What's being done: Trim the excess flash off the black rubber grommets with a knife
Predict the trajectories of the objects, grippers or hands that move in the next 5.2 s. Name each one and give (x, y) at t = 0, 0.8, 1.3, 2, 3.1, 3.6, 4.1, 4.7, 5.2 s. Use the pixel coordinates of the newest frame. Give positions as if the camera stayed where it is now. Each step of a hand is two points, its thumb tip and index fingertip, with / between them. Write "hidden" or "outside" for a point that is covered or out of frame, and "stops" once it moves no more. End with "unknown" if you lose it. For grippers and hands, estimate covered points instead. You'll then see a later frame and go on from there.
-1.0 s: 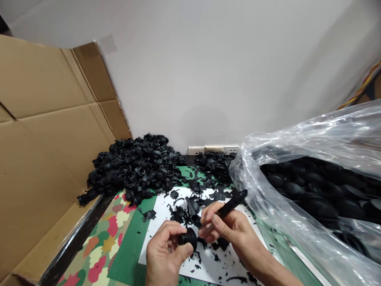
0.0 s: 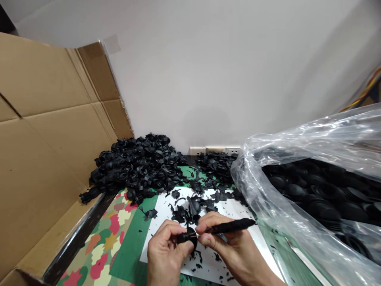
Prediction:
black-handled trimming knife: (226, 227) (239, 207) (227, 221) (232, 236) (223, 233) (239, 203) (213, 219) stops
black ribbed rubber grommet: (188, 239) (190, 241) (191, 239) (193, 246) (188, 239) (190, 238) (187, 234) (187, 232) (188, 231)
left hand: (190, 241)/(188, 236) (193, 241)/(190, 237) (194, 240)/(190, 237) (194, 243)/(192, 241) (197, 243)/(190, 238) (193, 243)/(188, 235) (191, 237)/(186, 222) (189, 231)/(183, 220) (189, 233)/(186, 221)
right hand: (200, 233)/(199, 233) (214, 210)/(213, 210) (204, 228)/(201, 229) (211, 222)/(203, 225) (199, 237)/(197, 239) (216, 201)/(214, 207) (196, 225)/(200, 233) (192, 233)/(198, 238) (192, 231)/(198, 239)

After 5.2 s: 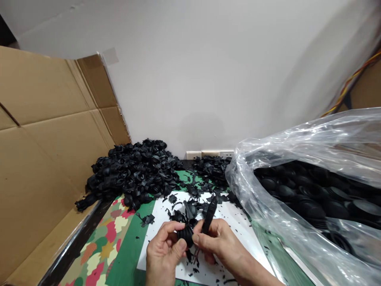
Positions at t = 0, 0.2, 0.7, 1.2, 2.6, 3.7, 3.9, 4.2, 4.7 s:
left hand: (186, 237)/(183, 226) (190, 243)/(184, 227) (191, 246)/(185, 227) (190, 242)/(182, 223) (190, 241)/(183, 226) (190, 243)/(183, 225) (192, 245)/(186, 224) stops
right hand: (188, 235)/(195, 243) (189, 234)/(196, 243) (190, 232)/(197, 239) (192, 225)/(198, 237) (188, 230)/(194, 244) (190, 226)/(198, 239) stops

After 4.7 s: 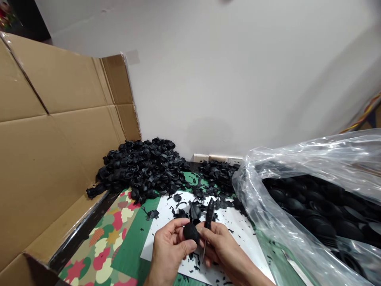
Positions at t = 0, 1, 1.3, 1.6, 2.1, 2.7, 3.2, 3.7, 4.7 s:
black-handled trimming knife: (208, 223) (220, 228) (224, 222) (228, 216) (221, 210) (222, 211) (217, 213) (209, 218) (220, 217)
black ribbed rubber grommet: (192, 234) (209, 203) hidden hidden hidden hidden hidden hidden hidden
black ribbed rubber grommet: (196, 211) hidden hidden (197, 194) (195, 212) (205, 219) (199, 214) (199, 216) (189, 214)
left hand: (196, 242)/(190, 222) (217, 212)/(209, 195) (311, 209)/(295, 175) (201, 192)/(203, 189) (197, 221)/(197, 207) (204, 214)/(198, 223) (201, 222)/(196, 225) (201, 223)/(201, 231) (189, 211)/(189, 216)
right hand: (194, 223)/(202, 240) (224, 223)/(216, 226) unknown

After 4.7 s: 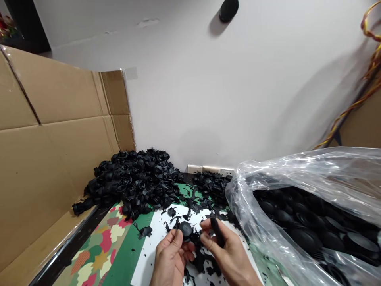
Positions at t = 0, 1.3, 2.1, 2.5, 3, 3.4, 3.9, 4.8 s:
black-handled trimming knife: (217, 234) (222, 202) (206, 250) (197, 254) (193, 243) (217, 234) (202, 245) (224, 226)
black ribbed rubber grommet: (185, 231) (189, 251) (185, 240) (182, 240) (184, 250) (187, 255) (188, 262) (193, 253)
left hand: (185, 228)/(185, 233) (192, 251)/(194, 262) (185, 236)/(189, 245) (191, 248)/(185, 247) (192, 255)/(189, 260) (193, 258)/(183, 269) (187, 259)/(191, 268) (196, 260)/(194, 267)
right hand: (202, 231)/(202, 229) (214, 200)/(214, 208) (200, 247)/(196, 252) (201, 253)/(193, 259) (206, 234)/(206, 235) (205, 233)/(205, 243) (197, 252)/(203, 258) (211, 225)/(209, 227)

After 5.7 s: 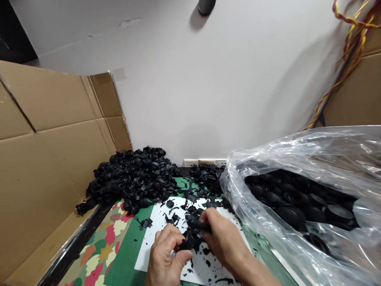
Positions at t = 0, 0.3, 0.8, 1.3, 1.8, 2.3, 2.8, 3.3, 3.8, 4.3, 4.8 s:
black-handled trimming knife: (201, 226) (206, 227) (202, 230) (216, 215) (225, 214) (215, 221) (191, 249) (208, 227) (202, 245) (203, 223) (193, 249)
black ribbed rubber grommet: (188, 241) (190, 239) (189, 232) (183, 230) (185, 232) (189, 236) (189, 237) (184, 236) (156, 225) (176, 227) (182, 237)
left hand: (186, 246)/(189, 251) (184, 242)/(193, 235) (189, 237)/(185, 218) (181, 227)/(186, 225) (181, 226)/(186, 221) (183, 226)/(190, 225) (188, 230)/(195, 228) (182, 228)/(187, 226) (156, 223)/(153, 215) (180, 225)/(175, 216) (178, 224)/(176, 222)
right hand: (205, 228)/(202, 228) (196, 224)/(193, 229) (190, 232)/(194, 240) (202, 212)/(198, 218) (214, 208)/(203, 222) (202, 216)/(204, 229) (199, 232)/(190, 236) (208, 228)/(205, 230) (193, 252)/(202, 256) (193, 223)/(197, 235) (188, 252)/(187, 262)

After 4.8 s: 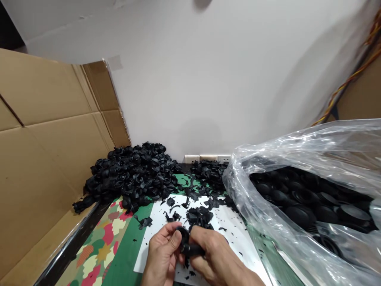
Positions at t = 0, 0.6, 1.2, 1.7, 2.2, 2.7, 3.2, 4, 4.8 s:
black-handled trimming knife: (194, 250) (228, 214) (215, 219) (216, 218) (210, 222) (206, 225) (203, 224) (207, 222) (209, 222)
black ribbed rubber grommet: (183, 238) (171, 224) (173, 227) (175, 228) (178, 229) (191, 233) (189, 234) (193, 235) (194, 236)
left hand: (179, 224)/(176, 221) (164, 219)/(166, 213) (166, 222)/(169, 215) (169, 223)/(170, 218) (176, 223)/(176, 224) (187, 224)/(187, 227) (188, 230)/(182, 226) (183, 235)/(193, 232) (185, 232)/(198, 241)
right hand: (189, 254)/(188, 265) (219, 210)/(219, 215) (213, 216)/(216, 223) (207, 214)/(211, 225) (198, 219)/(204, 232) (195, 228)/(198, 234) (191, 228)/(195, 239) (191, 220)/(196, 236) (192, 222)/(203, 241)

